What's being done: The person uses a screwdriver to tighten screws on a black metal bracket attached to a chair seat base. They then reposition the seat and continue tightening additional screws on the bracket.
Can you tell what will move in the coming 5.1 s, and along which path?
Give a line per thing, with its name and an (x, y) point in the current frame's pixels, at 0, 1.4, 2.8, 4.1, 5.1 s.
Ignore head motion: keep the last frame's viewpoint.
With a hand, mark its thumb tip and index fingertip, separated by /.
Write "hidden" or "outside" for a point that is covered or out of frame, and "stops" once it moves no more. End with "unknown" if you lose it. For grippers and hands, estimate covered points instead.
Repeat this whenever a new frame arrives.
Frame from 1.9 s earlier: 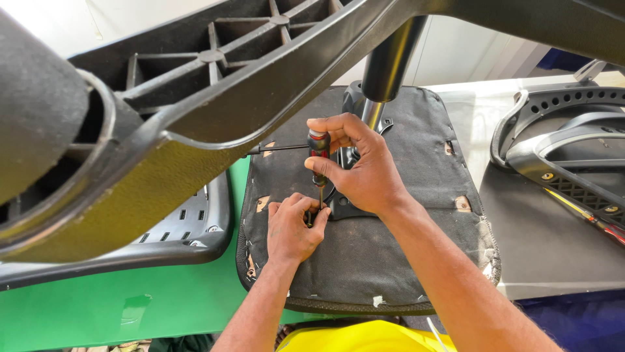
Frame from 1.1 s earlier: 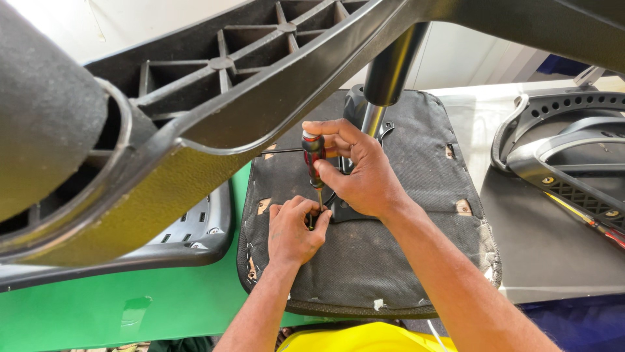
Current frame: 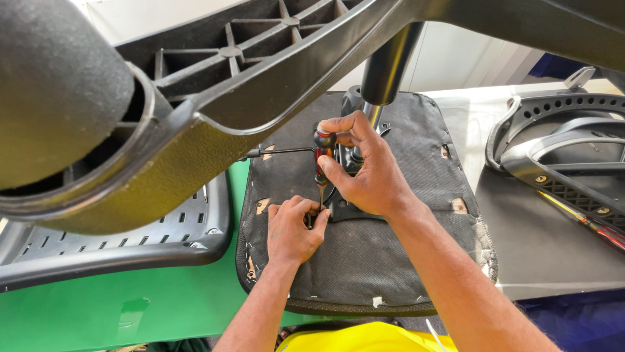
left hand: (329, 213)/(320, 214) (310, 229)/(314, 199) (317, 223)/(309, 195) (314, 222)/(315, 210) (313, 220)/(316, 209)
right hand: (321, 161)/(328, 128) (314, 164)/(321, 135) (340, 166)/(325, 139) (326, 164)/(326, 138) (330, 163)/(331, 135)

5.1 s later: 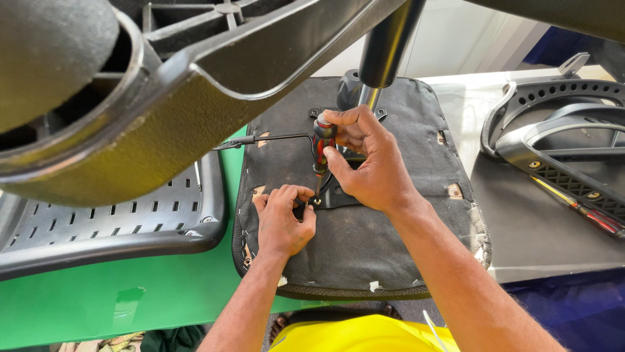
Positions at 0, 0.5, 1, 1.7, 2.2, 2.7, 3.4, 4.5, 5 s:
right hand: (327, 151)/(328, 122) (328, 149)/(318, 108) (316, 149)/(327, 123) (322, 152)/(317, 122) (322, 152)/(328, 125) (315, 154)/(318, 121) (332, 149)/(325, 123) (311, 156)/(333, 138) (332, 154)/(323, 125)

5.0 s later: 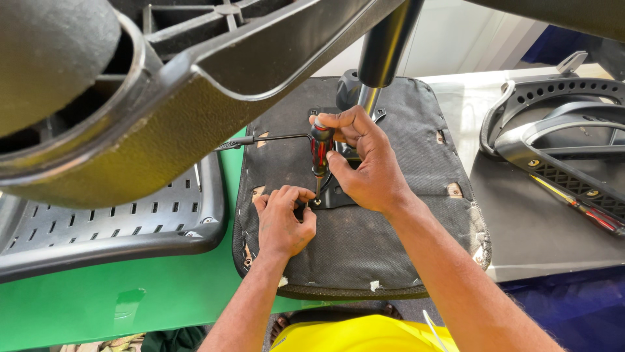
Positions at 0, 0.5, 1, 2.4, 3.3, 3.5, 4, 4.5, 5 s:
right hand: (332, 154)/(323, 125) (322, 154)/(326, 124) (324, 148)/(318, 118) (327, 153)/(314, 118) (320, 154)/(312, 119) (307, 159)/(314, 128) (323, 150)/(319, 122) (323, 150)/(329, 120) (312, 157)/(310, 127)

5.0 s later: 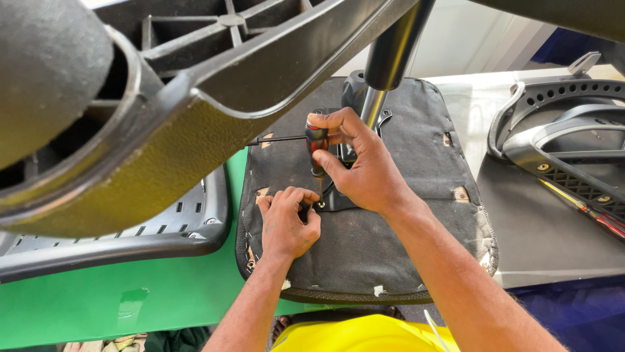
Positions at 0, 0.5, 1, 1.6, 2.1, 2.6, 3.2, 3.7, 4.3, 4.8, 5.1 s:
right hand: (317, 158)/(315, 128) (332, 152)/(319, 126) (308, 159)/(312, 135) (316, 160)/(301, 122) (317, 155)/(311, 120) (323, 157)/(304, 121) (328, 155)/(319, 122) (311, 161)/(313, 130) (325, 160)/(312, 133) (305, 166)/(315, 139) (323, 159)/(313, 126)

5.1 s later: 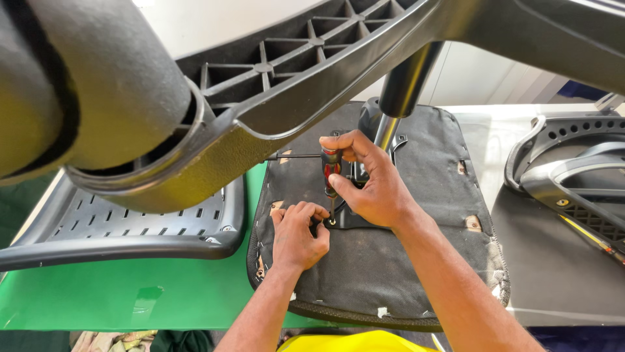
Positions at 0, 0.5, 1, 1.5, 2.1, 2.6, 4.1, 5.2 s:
left hand: (321, 228)/(325, 219) (322, 228)/(325, 221) (320, 226)/(325, 220) (320, 225)/(324, 218) (332, 226)/(323, 211) (333, 226)/(325, 209) (340, 228)/(328, 207) (324, 213)/(333, 208)
right hand: (334, 177)/(327, 146) (327, 177)/(327, 144) (340, 173)/(328, 144) (330, 175)/(324, 140) (338, 175)/(325, 146) (339, 173)/(344, 149) (324, 179)/(349, 165) (319, 176)/(346, 160)

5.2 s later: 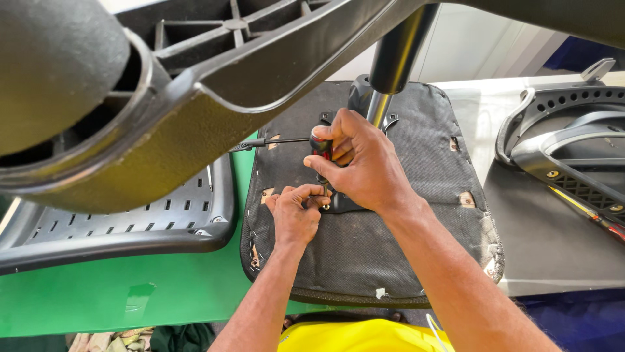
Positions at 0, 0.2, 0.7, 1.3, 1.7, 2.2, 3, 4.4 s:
red and black handled screwdriver: (322, 158) (318, 159) (319, 160) (325, 160) (319, 162) (321, 162) (410, 166) (421, 154)
left hand: (318, 199)/(327, 194) (316, 200)/(326, 194) (316, 203)/(329, 197) (330, 202)/(330, 197) (323, 202)/(326, 202) (317, 205)/(327, 202) (351, 199)/(343, 183) (314, 201)/(306, 196)
right hand: (311, 160)/(338, 142) (315, 165)/(322, 139) (311, 162)/(333, 149) (325, 162)/(330, 141) (314, 166)/(321, 151) (306, 156)/(328, 151) (445, 141)/(443, 143) (389, 191)/(393, 177)

